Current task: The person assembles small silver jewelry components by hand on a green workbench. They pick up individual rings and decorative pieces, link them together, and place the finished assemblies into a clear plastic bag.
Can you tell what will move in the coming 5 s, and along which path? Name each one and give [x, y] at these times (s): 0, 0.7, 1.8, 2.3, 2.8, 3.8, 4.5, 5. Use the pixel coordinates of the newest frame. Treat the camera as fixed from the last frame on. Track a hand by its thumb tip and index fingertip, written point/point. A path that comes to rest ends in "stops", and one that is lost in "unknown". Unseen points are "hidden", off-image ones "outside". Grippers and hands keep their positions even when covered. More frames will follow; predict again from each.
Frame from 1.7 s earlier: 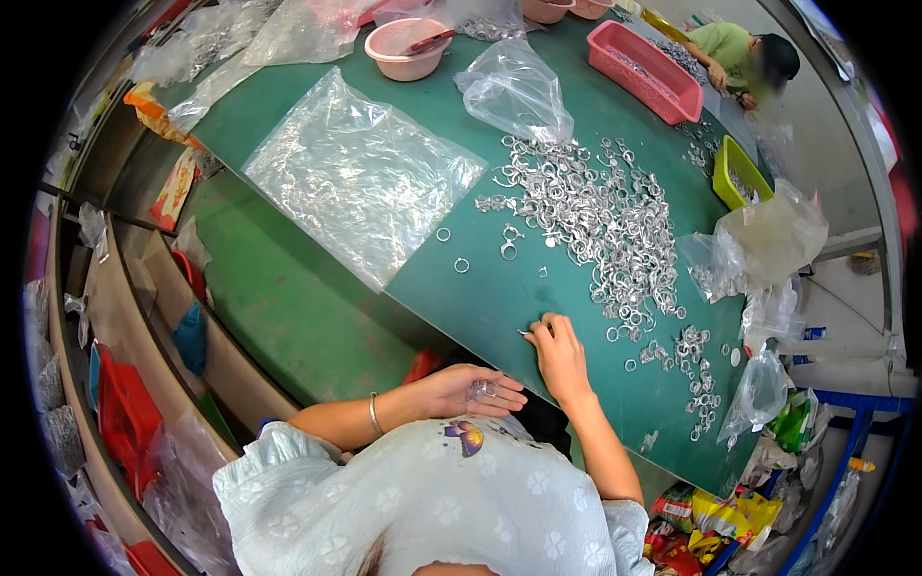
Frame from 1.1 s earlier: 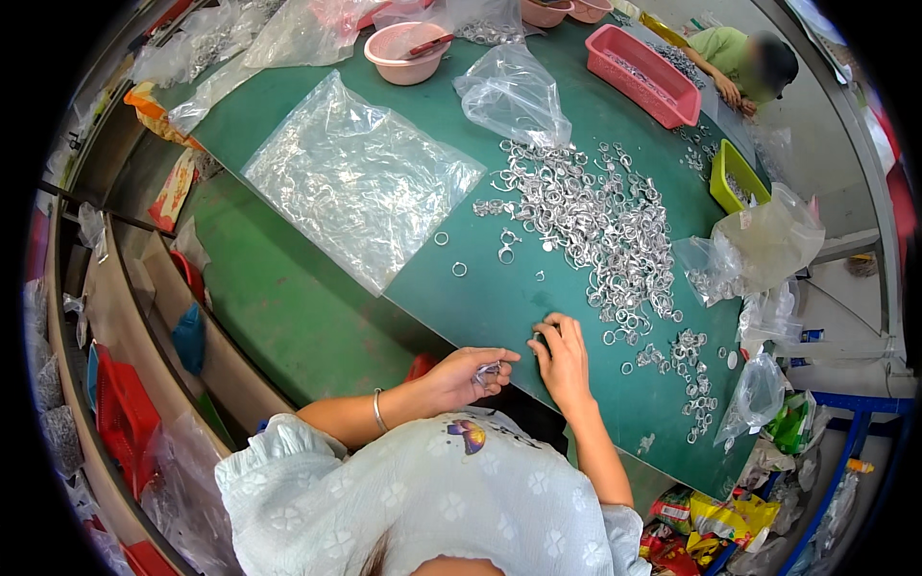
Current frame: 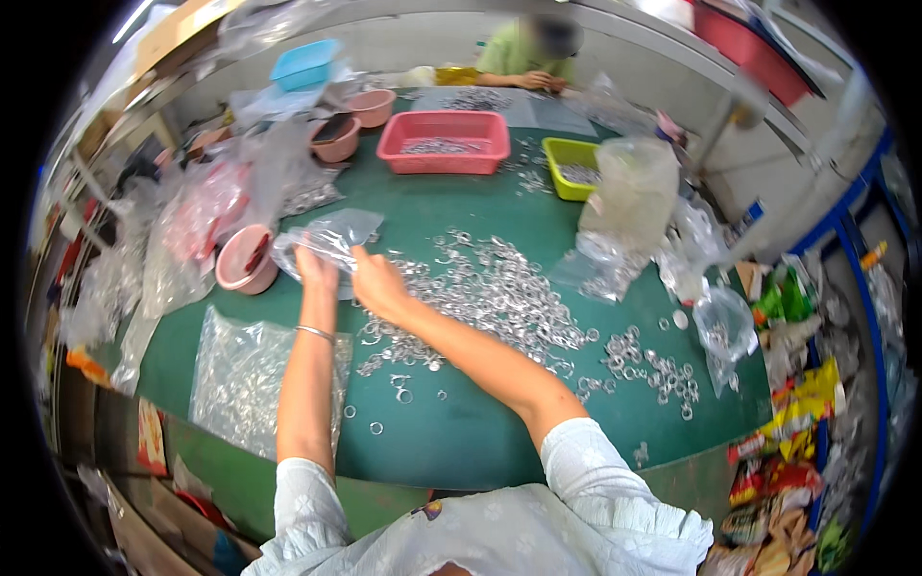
open clear plastic bag: [331, 242] [321, 272] stops
smooth new clear plastic bag: hidden hidden hidden hidden outside [456, 277] [556, 362] [461, 350]
left hand: [303, 236]/[301, 233] [311, 291]/[308, 278] outside [364, 6]/outside outside [356, 175]/[336, 186] [455, 403]/[465, 404] [368, 382]/[374, 380]
right hand: [347, 272]/[343, 253] [595, 269]/[628, 244] outside outside unknown

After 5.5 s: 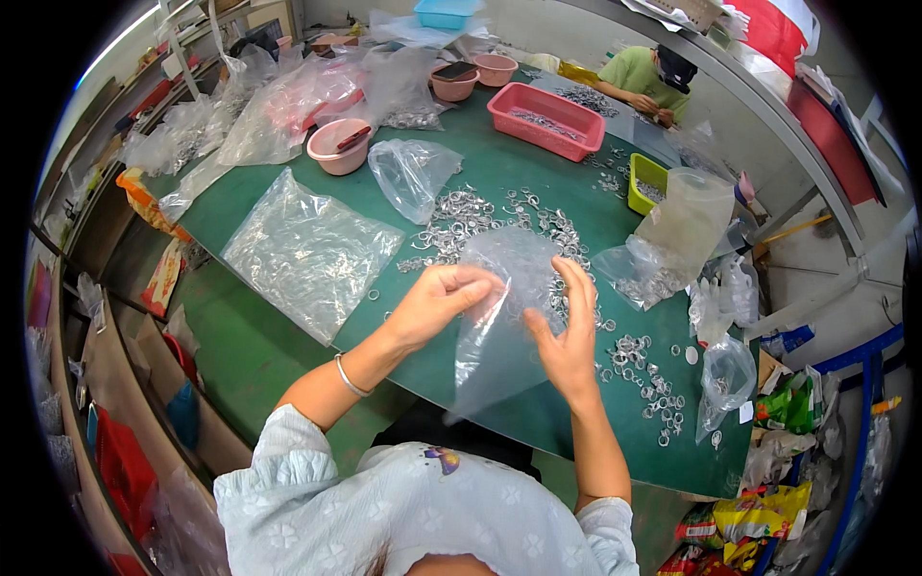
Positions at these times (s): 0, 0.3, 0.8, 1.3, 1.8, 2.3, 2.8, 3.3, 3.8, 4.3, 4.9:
smooth new clear plastic bag: [501, 317] [485, 330] [518, 335] [532, 242] [526, 268] [542, 269] [533, 300] [564, 232] [606, 236] [581, 267] [617, 261]
small crumpled clear plastic bag: [628, 271] [628, 271] [628, 271] [628, 271] [628, 271] [628, 271] [628, 271] [629, 262] [612, 268] [572, 289] [613, 270]
left hand: [489, 283]/[498, 293] [503, 309]/[474, 326] [486, 283]/[487, 257] [504, 299]/[498, 245] [533, 332]/[533, 327] [471, 254]/[477, 228] [497, 285]/[515, 268] [525, 241]/[529, 233] [563, 235]/[572, 226] [586, 250]/[587, 244] [589, 237]/[590, 229]
right hand: [523, 309]/[553, 273] [489, 324]/[508, 296] [579, 296]/[569, 286] [508, 329]/[573, 291] [539, 287]/[572, 275] [578, 285]/[568, 289] [610, 282]/[600, 300] [620, 264]/[646, 274] [616, 245]/[602, 243] [583, 275]/[579, 280] [627, 256]/[617, 249]

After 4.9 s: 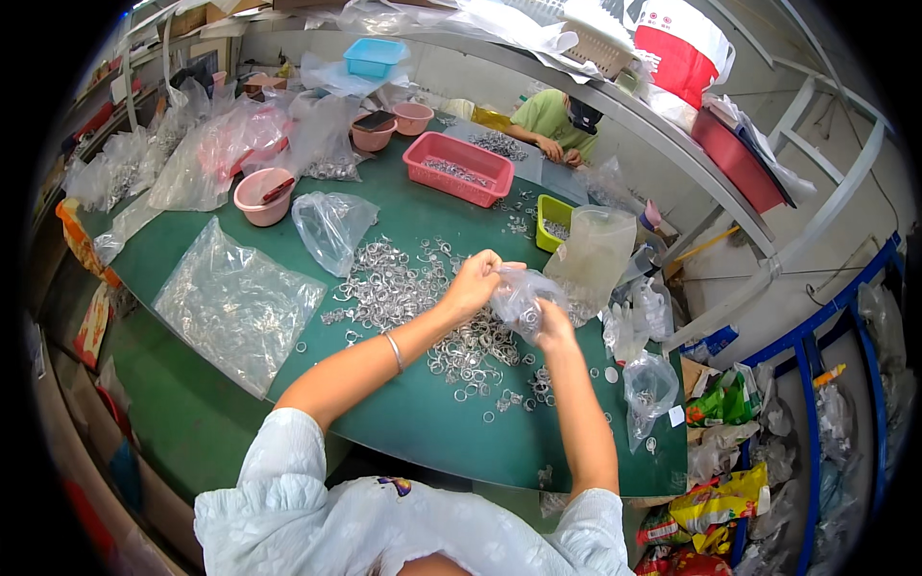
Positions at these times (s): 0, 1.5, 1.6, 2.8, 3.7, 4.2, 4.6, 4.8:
smooth new clear plastic bag: [527, 300] [538, 317] [535, 315] [543, 308] [526, 326] [526, 326] [550, 314] [560, 302]
small crumpled clear plastic bag: [524, 308] hidden hidden hidden [380, 208] [269, 124] hidden hidden
left hand: [499, 280]/[500, 273] [513, 294]/[512, 293] [513, 293]/[511, 292] [527, 286]/[517, 266] [369, 231]/[374, 227] [273, 131]/[264, 125] [385, 345]/[398, 315] [390, 355]/[399, 325]
right hand: [537, 294]/[527, 288] [537, 331]/[540, 320] [538, 330]/[541, 318] [565, 290]/[568, 290] [492, 399]/[492, 387] [470, 405]/[471, 395] [545, 345]/[562, 318] [564, 321]/[568, 308]

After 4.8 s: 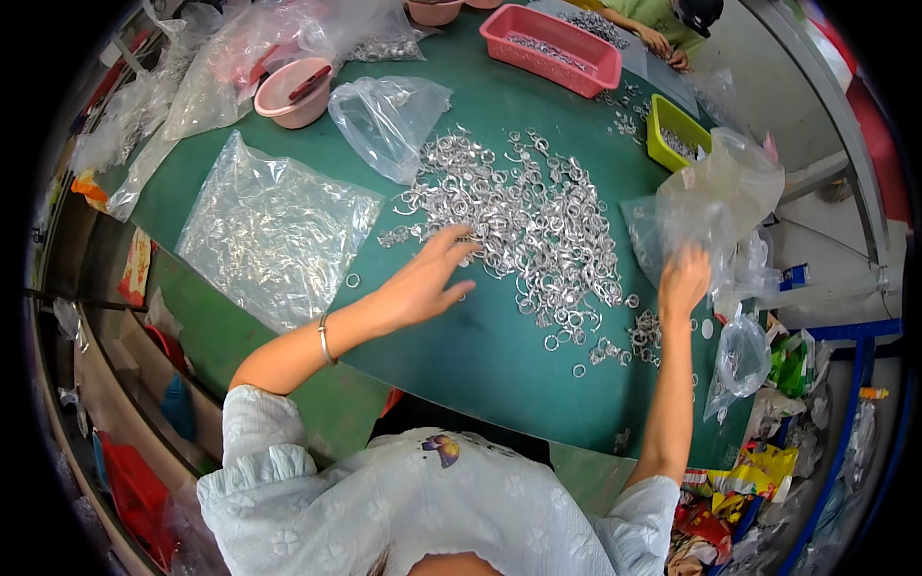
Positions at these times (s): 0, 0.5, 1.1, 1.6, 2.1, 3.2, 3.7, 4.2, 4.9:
smooth new clear plastic bag: [677, 238] [658, 186] [622, 213] stops
bunch of curved silver strips: hidden hidden hidden hidden hidden hidden hidden [541, 372] [497, 368]
left hand: [468, 287]/[480, 250] [491, 257]/[503, 220] [446, 265]/[479, 255] [464, 281]/[479, 256] [486, 375]/[503, 353] [506, 394]/[511, 380] [492, 375]/[498, 361] [524, 384]/[542, 363] [486, 389]/[500, 369]
right hand: [673, 256]/[680, 242] [645, 204]/[645, 180] [591, 328]/[596, 308] [560, 306]/[562, 297] [583, 344]/[587, 335] [560, 384]/[561, 380] [559, 394]/[568, 379] [553, 391]/[561, 380] [591, 404]/[595, 401]

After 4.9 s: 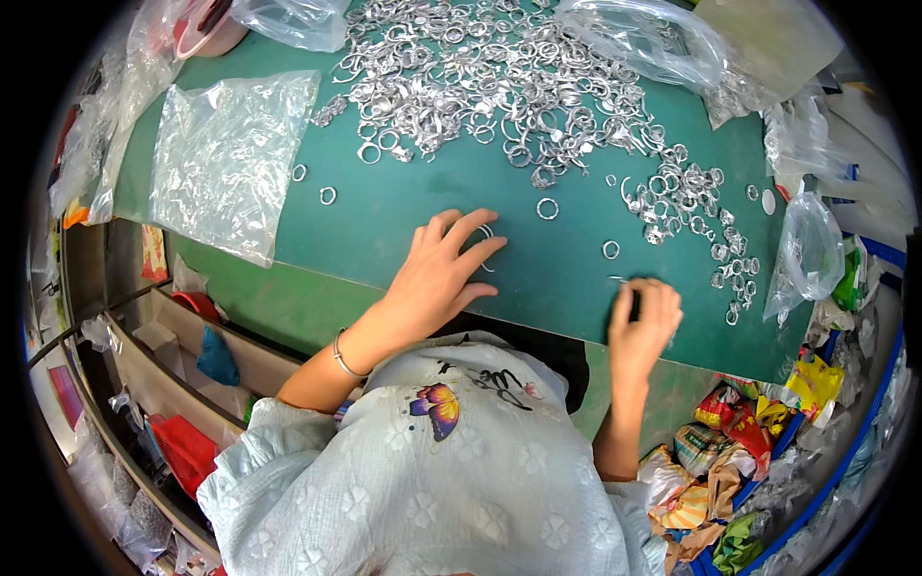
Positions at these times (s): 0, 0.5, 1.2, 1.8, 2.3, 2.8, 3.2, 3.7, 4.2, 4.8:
bunch of curved silver strips: [486, 245] [419, 216] stops
bunch of thin curved silver pieces: hidden hidden hidden hidden hidden hidden hidden hidden [549, 250] [528, 241]
left hand: [485, 272]/[497, 245] [431, 232]/[433, 222] [558, 240]/[566, 224] [539, 283]/[542, 290] [533, 289]/[545, 281] [426, 238]/[421, 212] [442, 225]/[443, 196] [499, 150]/[511, 134] [532, 263]/[539, 247] [508, 262]/[519, 225]
right hand: [628, 288]/[633, 285] [608, 219]/[628, 189] [645, 270]/[676, 250] [553, 291]/[557, 270] [563, 280]/[558, 273] [659, 244]/[689, 225] [618, 215]/[645, 189] [622, 209]/[631, 211] [620, 200]/[627, 187] [565, 260]/[576, 231]

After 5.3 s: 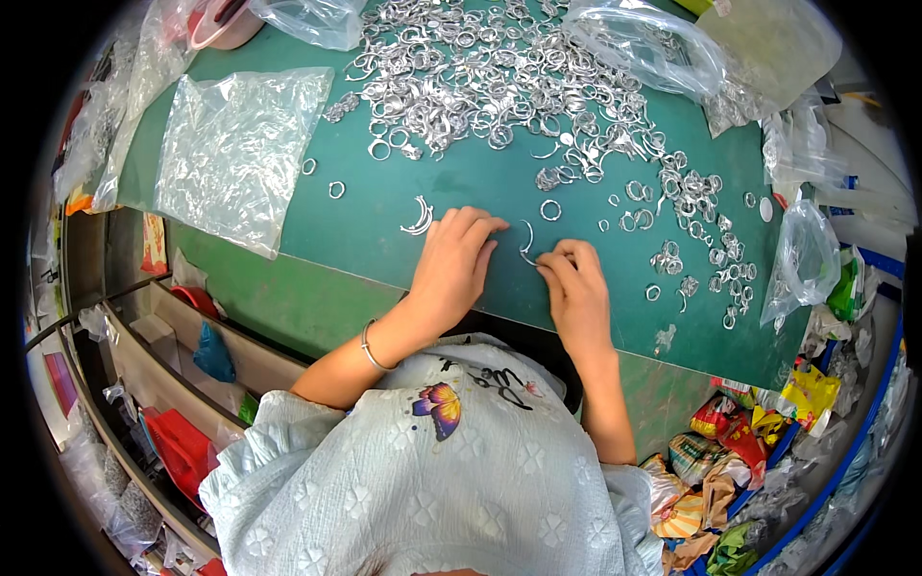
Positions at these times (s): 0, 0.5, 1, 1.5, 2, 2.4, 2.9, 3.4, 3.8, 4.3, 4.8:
bunch of thin curved silver pieces: [527, 246] [572, 272] [599, 278] [593, 283] [606, 272] [610, 287] [701, 329] [741, 334] [740, 342] stops
small cluster of silver rings: [729, 266] [729, 266] [729, 266] [729, 266] [729, 266] [729, 266] [729, 266] [714, 238] [692, 194] [667, 175] [655, 189]
left hand: [490, 245]/[504, 223] [524, 275]/[544, 245] [566, 289]/[592, 271] [559, 272]/[585, 258] [609, 252]/[637, 243] [628, 271]/[664, 267] [648, 220]/[674, 214] [695, 280]/[710, 272] [678, 215]/[695, 200] [657, 188]/[679, 170] [587, 234]/[614, 201]
right hand: [544, 271]/[544, 259] [625, 292]/[645, 272] [647, 318]/[653, 320] [561, 305]/[602, 275] [586, 297]/[617, 277] [598, 300]/[606, 289] [691, 335]/[697, 333] [732, 334]/[737, 333] [720, 255]/[743, 242] [698, 208]/[704, 187] [702, 161]/[699, 147]

